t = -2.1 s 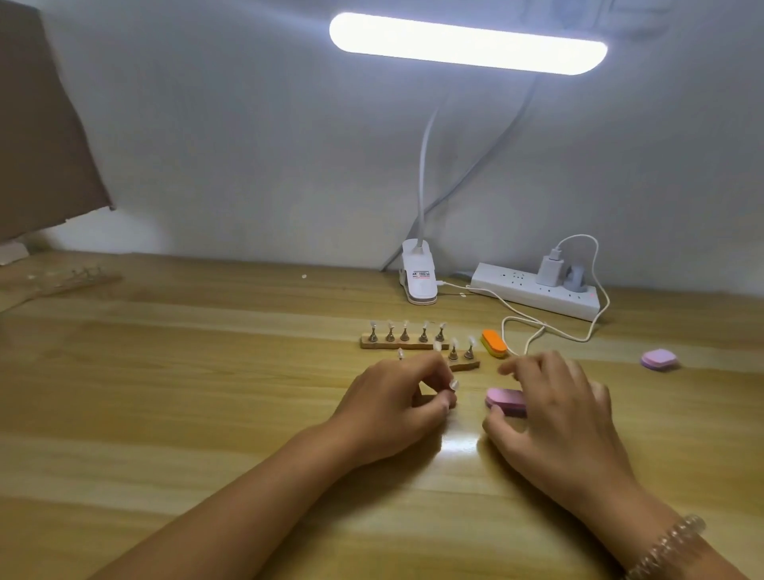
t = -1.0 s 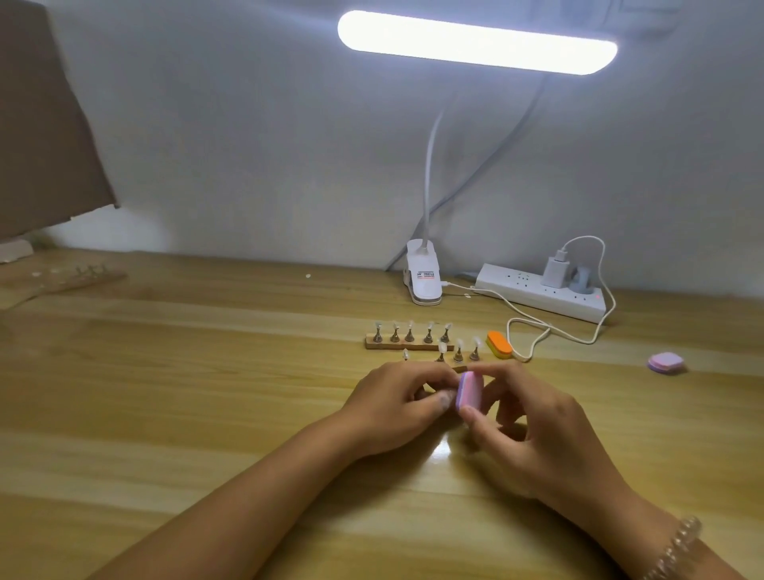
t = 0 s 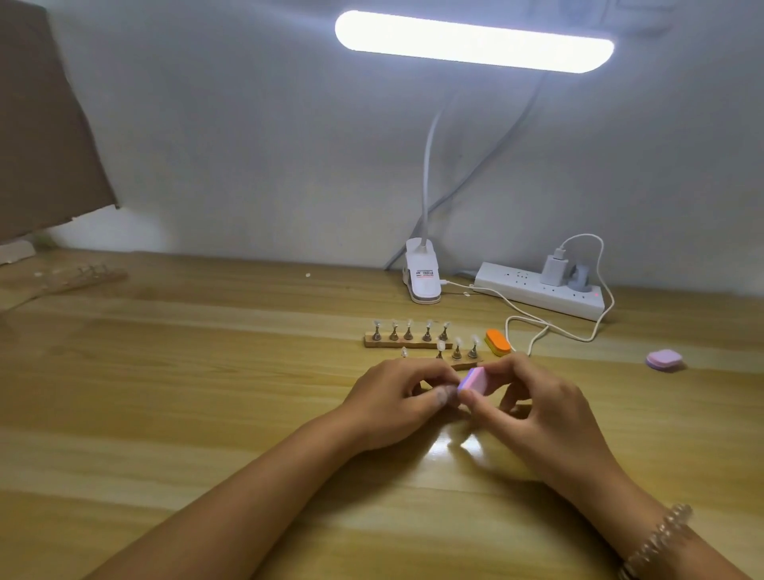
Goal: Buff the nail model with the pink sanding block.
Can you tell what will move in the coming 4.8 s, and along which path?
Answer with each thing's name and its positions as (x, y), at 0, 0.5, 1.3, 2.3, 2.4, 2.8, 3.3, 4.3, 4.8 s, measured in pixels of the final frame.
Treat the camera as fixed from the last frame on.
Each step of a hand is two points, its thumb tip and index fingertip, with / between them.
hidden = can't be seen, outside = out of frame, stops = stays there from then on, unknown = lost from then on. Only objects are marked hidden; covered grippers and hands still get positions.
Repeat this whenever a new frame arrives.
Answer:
pink sanding block: (473, 383) (464, 395) (464, 394) (472, 381) (466, 395) (473, 379) (464, 395) (489, 370) (460, 388)
right hand: (463, 402)/(478, 386) (454, 411)/(468, 391) (457, 415)/(458, 383) (460, 409)/(471, 372) (454, 419)/(465, 383) (461, 405)/(473, 373) (454, 415)/(463, 383) (480, 390)/(485, 360) (456, 416)/(452, 366)

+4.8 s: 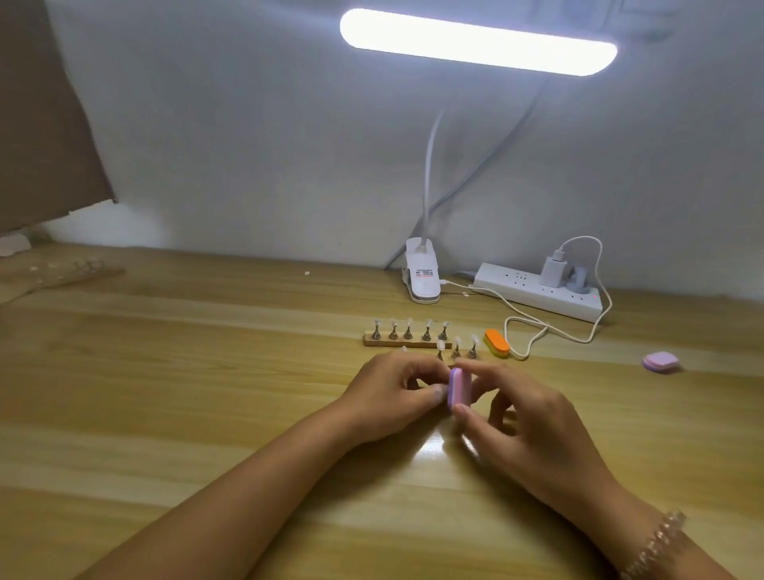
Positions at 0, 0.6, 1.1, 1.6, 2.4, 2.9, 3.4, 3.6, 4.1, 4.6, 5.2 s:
pink sanding block: (460, 387) (466, 382) (468, 384) (474, 382) (479, 381) (464, 387) (458, 392) (471, 378) (468, 377) (464, 387) (457, 401)
left hand: (442, 388)/(458, 387) (447, 391)/(461, 390) (447, 390)/(459, 391) (454, 397)/(463, 396) (455, 396)/(463, 394) (445, 390)/(461, 387) (440, 387)/(458, 385) (446, 385)/(458, 390) (442, 384)/(458, 390) (446, 388)/(458, 389) (448, 397)/(461, 395)
right hand: (455, 416)/(452, 366) (460, 405)/(458, 365) (457, 399)/(465, 375) (460, 394)/(470, 378) (464, 395)/(478, 379) (454, 405)/(464, 387) (449, 411)/(452, 376) (462, 398)/(465, 365) (463, 400)/(466, 363) (457, 403)/(460, 378) (446, 419)/(455, 393)

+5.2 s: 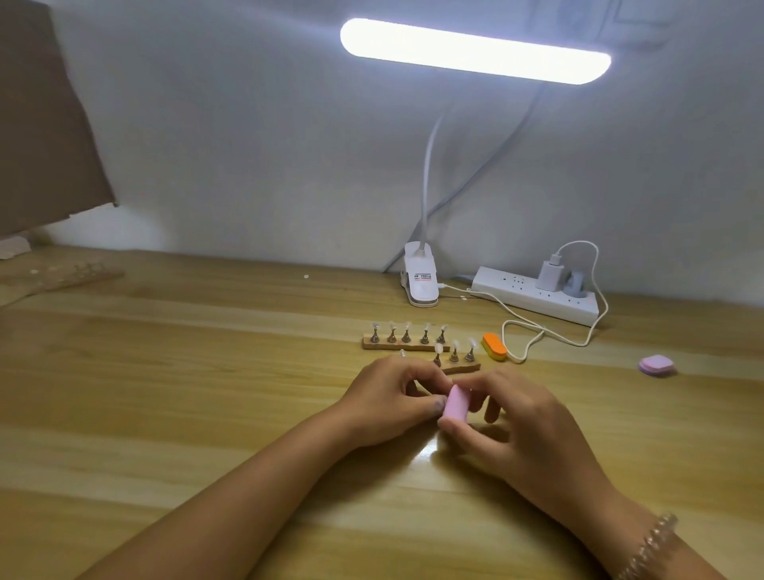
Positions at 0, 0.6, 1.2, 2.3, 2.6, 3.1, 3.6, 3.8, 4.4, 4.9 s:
pink sanding block: (455, 404) (473, 382) (457, 393) (469, 379) (467, 380) (473, 382) (465, 388) (470, 382) (461, 389) (472, 381)
right hand: (443, 422)/(453, 396) (462, 396)/(466, 376) (447, 417)/(449, 375) (460, 401)/(465, 364) (458, 403)/(462, 364) (458, 407)/(467, 373) (456, 410)/(460, 371) (463, 406)/(470, 356) (459, 414)/(465, 382) (465, 408)/(476, 378)

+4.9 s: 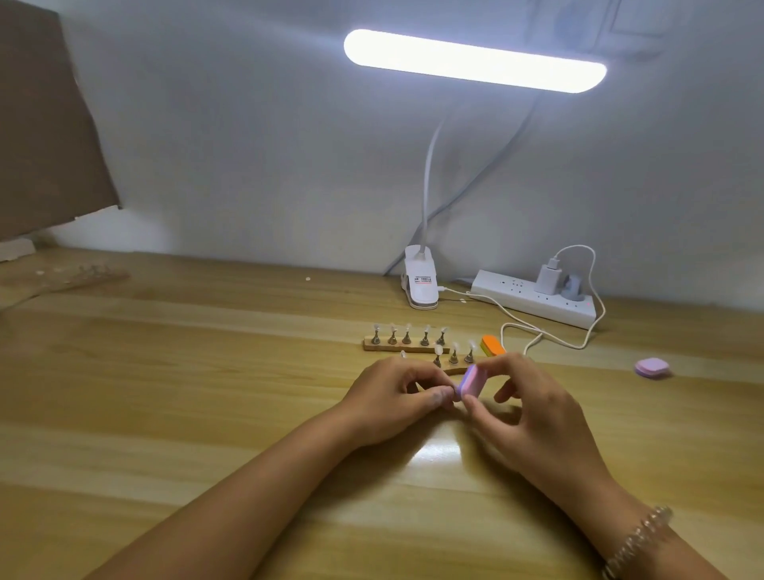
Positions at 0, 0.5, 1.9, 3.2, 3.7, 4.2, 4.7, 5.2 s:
pink sanding block: (472, 381) (473, 411) (455, 402) (457, 390) (464, 385) (473, 378) (458, 386) (478, 372)
right hand: (464, 409)/(475, 379) (467, 411)/(460, 391) (449, 427)/(450, 381) (451, 416)/(466, 384) (461, 406)/(471, 383) (468, 398)/(476, 374) (456, 413)/(462, 379) (471, 395)/(477, 366)

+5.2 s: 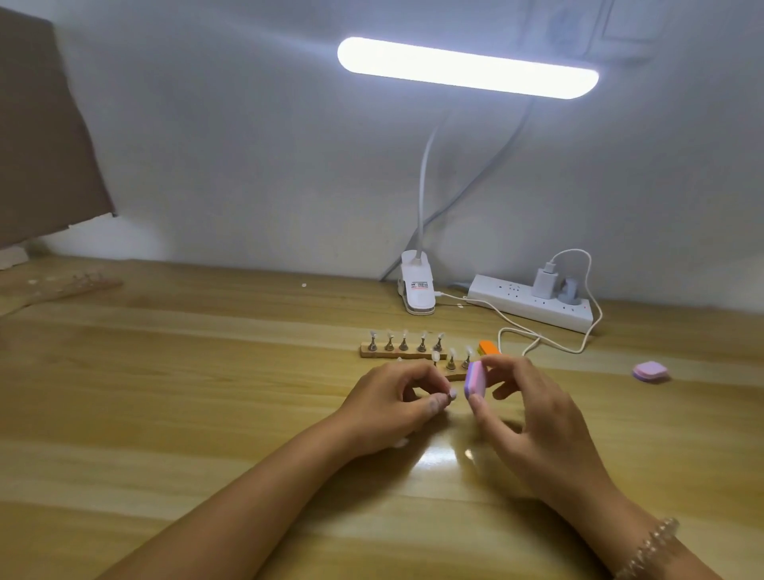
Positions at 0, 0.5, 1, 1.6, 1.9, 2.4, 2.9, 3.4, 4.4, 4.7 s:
pink sanding block: (475, 379) (465, 391) (456, 400) (461, 392) (463, 393) (454, 400) (462, 396) (471, 385) (459, 394) (485, 379)
nail model on small metal stand: (451, 392) (449, 403) (449, 400) (448, 396) (449, 395) (448, 396) (448, 397) (454, 399) (446, 402) (419, 357)
left hand: (443, 397)/(449, 397) (445, 405)/(448, 402) (441, 405)/(447, 402) (442, 397)/(453, 399) (440, 396)/(452, 398) (438, 395)/(451, 402) (441, 395)/(452, 403) (445, 399)/(454, 400) (441, 401)/(447, 397) (416, 356)/(420, 353)
right hand: (468, 402)/(474, 373) (453, 407)/(468, 389) (445, 419)/(460, 397) (455, 417)/(468, 391) (456, 416)/(469, 390) (448, 429)/(461, 397) (454, 425)/(469, 393) (457, 410)/(477, 385) (455, 412)/(461, 387) (476, 395)/(490, 381)

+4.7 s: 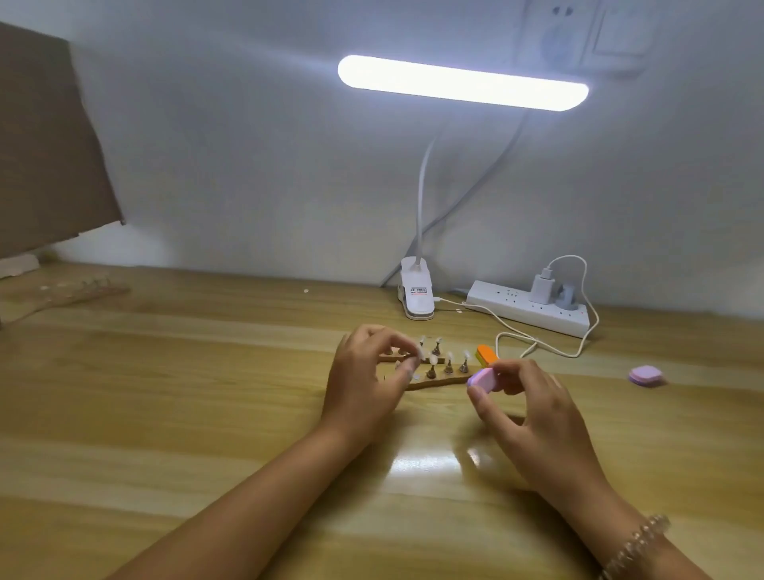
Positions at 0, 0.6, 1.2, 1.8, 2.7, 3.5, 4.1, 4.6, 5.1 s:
pink sanding block: (481, 381) (457, 400) (465, 396) (453, 398) (452, 400) (454, 404) (450, 408) (464, 392) (462, 390)
nail model on small metal stand: (399, 367) (398, 367) (396, 366) (441, 399) hidden hidden hidden (450, 403) (449, 401)
left hand: (414, 360)/(418, 357) (420, 370)/(416, 370) (400, 364)/(398, 368) (442, 389)/(448, 389) (441, 395)/(451, 399) stops
right hand: (472, 397)/(485, 384) (445, 414)/(464, 400) (452, 415)/(466, 394) (445, 418)/(457, 392) (442, 424)/(456, 393) (447, 434)/(453, 394) (443, 434)/(450, 397) (457, 418)/(462, 382) (455, 415)/(462, 378)

